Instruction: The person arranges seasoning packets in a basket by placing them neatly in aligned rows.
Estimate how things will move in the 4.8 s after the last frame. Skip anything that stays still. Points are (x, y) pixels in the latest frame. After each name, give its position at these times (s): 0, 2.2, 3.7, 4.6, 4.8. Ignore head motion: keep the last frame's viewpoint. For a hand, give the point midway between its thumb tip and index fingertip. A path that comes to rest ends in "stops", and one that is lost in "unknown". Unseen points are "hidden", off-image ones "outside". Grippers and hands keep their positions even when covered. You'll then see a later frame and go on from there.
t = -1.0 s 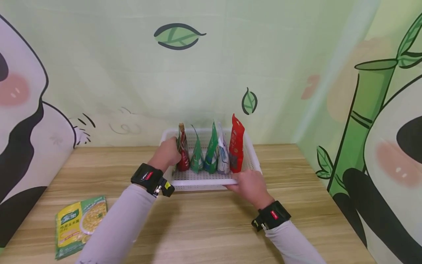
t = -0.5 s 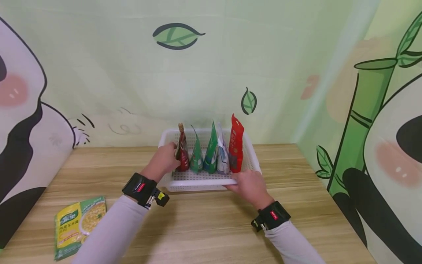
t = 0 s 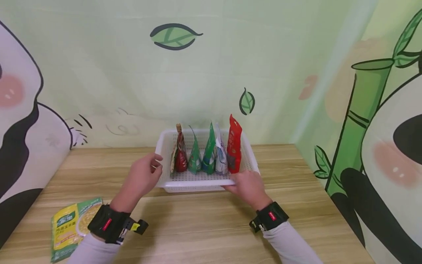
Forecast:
yellow-green corn soup packet: (76, 227) (97, 219) (194, 186) (205, 189) (205, 187)
left hand: (162, 161) (94, 213) (189, 184) (199, 186) (198, 185)
right hand: (223, 182) (223, 181) (223, 174) (206, 189) (206, 188)

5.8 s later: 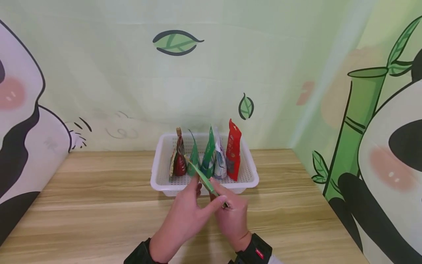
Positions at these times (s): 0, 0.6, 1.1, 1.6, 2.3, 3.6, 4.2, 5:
yellow-green corn soup packet: (207, 184) (195, 184) (186, 179) (180, 178) (165, 163) (171, 152) (174, 156) (174, 157)
left hand: (213, 177) (205, 183) (191, 178) (183, 184) (168, 170) (169, 148) (174, 152) (174, 161)
right hand: (209, 181) (194, 194) (193, 193) (215, 185) (221, 185) stops

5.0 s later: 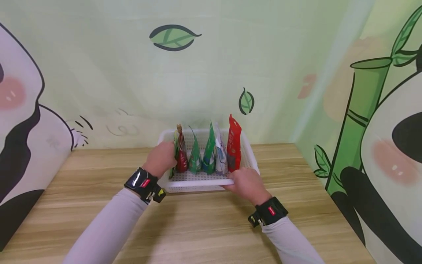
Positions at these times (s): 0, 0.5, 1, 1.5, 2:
left hand: (174, 158) (171, 158) (167, 160) (164, 163) (160, 163)

